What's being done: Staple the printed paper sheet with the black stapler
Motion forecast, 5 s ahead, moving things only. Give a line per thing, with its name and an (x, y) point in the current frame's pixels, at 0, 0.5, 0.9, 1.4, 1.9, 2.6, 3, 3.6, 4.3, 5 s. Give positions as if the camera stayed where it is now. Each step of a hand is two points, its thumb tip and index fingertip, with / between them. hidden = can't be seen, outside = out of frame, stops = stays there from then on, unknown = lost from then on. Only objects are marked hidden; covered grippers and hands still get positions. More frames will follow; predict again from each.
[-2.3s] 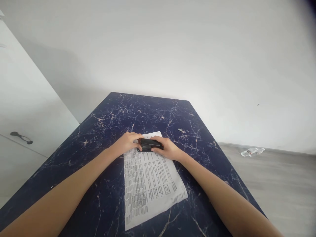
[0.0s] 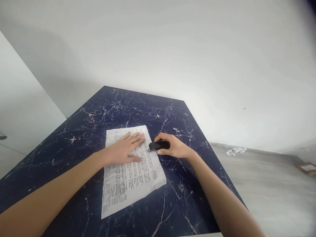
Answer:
black stapler: (159, 145) (156, 148) (157, 144) (163, 136) (137, 157) (183, 163) (155, 158) (110, 158) (147, 162) (146, 146)
printed paper sheet: (131, 167) (131, 167) (131, 167) (131, 167) (143, 174) (186, 172) (158, 166) (113, 170) (150, 173) (142, 164)
left hand: (142, 160)/(148, 138) (140, 162)/(147, 138) (139, 161)/(145, 137) (137, 139)/(139, 130) (113, 118)/(116, 123) (114, 118)/(117, 121) (100, 114)/(105, 118) (79, 110)/(86, 114) (134, 155)/(142, 143) (126, 127)/(136, 125)
right hand: (156, 149)/(156, 144) (150, 143)/(150, 143) (149, 147)/(151, 145) (160, 138)/(161, 136) (140, 163)/(139, 157) (171, 142)/(172, 130) (141, 136)/(143, 125) (104, 143)/(95, 138) (144, 164)/(146, 155) (164, 132)/(154, 128)

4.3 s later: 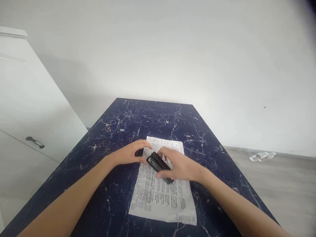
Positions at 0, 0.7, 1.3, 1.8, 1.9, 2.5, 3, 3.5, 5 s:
black stapler: (159, 167) (158, 151) (156, 151) (157, 150) (155, 149) (165, 144) (158, 146) (160, 150) (160, 150)
printed paper sheet: (163, 178) (157, 168) stops
left hand: (148, 160)/(154, 148) (139, 134)/(147, 132) (149, 161)/(155, 141) (133, 128)/(147, 132) (133, 127)/(145, 132) (138, 134)/(139, 131) (153, 153)/(155, 149) (131, 131)/(135, 126) (141, 138)/(143, 139)
right hand: (157, 169)/(158, 160) (174, 138)/(165, 134) (172, 151)/(162, 142) (162, 153)/(157, 148) (165, 152)/(156, 148) (168, 147)/(164, 140) (160, 162)/(156, 154) (183, 136)/(182, 137) (182, 137)/(177, 137)

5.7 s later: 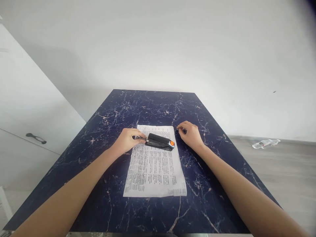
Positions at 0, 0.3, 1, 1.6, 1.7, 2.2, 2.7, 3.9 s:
black stapler: (160, 142) (160, 142) (160, 145) (160, 146) (160, 146) (160, 145) (166, 138) (177, 141)
left hand: (146, 141)/(146, 139) (146, 142)/(147, 140) (148, 150)/(150, 139) (155, 151)/(152, 142) (155, 151)/(151, 143) (151, 144)/(151, 146) (149, 136)/(148, 129) (143, 136)/(145, 126)
right hand: (181, 130)/(177, 130) (181, 130)/(176, 131) (158, 149)/(158, 145) (158, 150)/(158, 146) (157, 150)/(158, 146) (157, 150)/(158, 145) (166, 141)/(164, 134) (180, 127)/(170, 126)

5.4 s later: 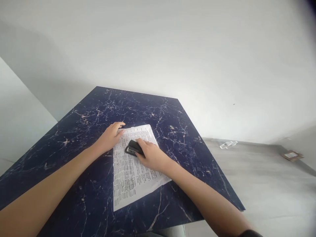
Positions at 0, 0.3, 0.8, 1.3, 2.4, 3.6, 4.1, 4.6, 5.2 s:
black stapler: (135, 149) (170, 156) (179, 157) (179, 157) (97, 137) (107, 143) (116, 149) (117, 162) (149, 159)
printed paper sheet: (138, 165) (171, 169) (176, 168) (177, 168) (95, 149) (93, 149) (98, 155) (98, 171) (135, 161)
left hand: (124, 130)/(126, 125) (125, 131)/(126, 127) (125, 130)/(126, 128) (125, 130)/(126, 129) (62, 121)/(68, 117) (99, 123)/(103, 121) (88, 119)/(94, 116) (93, 122)/(100, 118) (124, 151)/(133, 138)
right hand: (138, 154)/(136, 148) (171, 159)/(169, 154) (170, 126)/(168, 124) (176, 135)/(173, 135) (96, 129)/(93, 124) (111, 151)/(112, 145) (121, 158)/(120, 152) (123, 173)/(119, 164) (153, 166)/(150, 156)

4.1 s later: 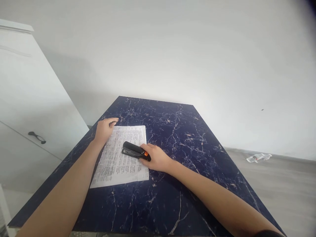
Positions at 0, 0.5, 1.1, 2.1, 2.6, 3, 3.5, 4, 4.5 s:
black stapler: (136, 151) (137, 163) (166, 164) (155, 147) (159, 145) (156, 143) (161, 147) (157, 142) (162, 146)
printed paper sheet: (123, 155) (123, 169) (154, 164) (156, 162) stops
small strip of staples: hidden hidden hidden hidden hidden hidden (143, 129) (176, 129) (195, 129)
left hand: (115, 123)/(119, 121) (118, 126)/(123, 123) (144, 154)/(152, 142) (153, 152)/(156, 139) (135, 122)/(148, 128) (143, 130)/(150, 132) (144, 132)/(145, 125) (160, 153)/(163, 147) (124, 126)/(123, 122)
right hand: (142, 160)/(141, 154) (144, 173)/(141, 165) (172, 171)/(169, 160) (169, 147)/(160, 139) (163, 148)/(159, 141) (165, 151)/(155, 150) (162, 150)/(163, 145) (160, 153)/(155, 152) (197, 130)/(194, 129)

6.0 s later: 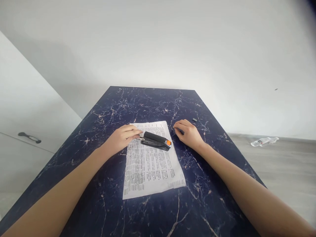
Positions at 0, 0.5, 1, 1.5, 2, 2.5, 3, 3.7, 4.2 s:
printed paper sheet: (151, 158) (151, 158) (151, 158) (151, 158) (151, 158) (151, 158) (151, 158) (153, 161) (153, 165)
left hand: (138, 136)/(143, 133) (137, 131)/(142, 128) (140, 139)/(142, 138) (140, 140)/(143, 138) (138, 140)/(141, 136) (139, 139)/(142, 137) (140, 139)/(141, 138) (136, 141)/(139, 142) (145, 140)/(145, 139)
right hand: (177, 129)/(172, 129) (166, 175)/(147, 177) unknown

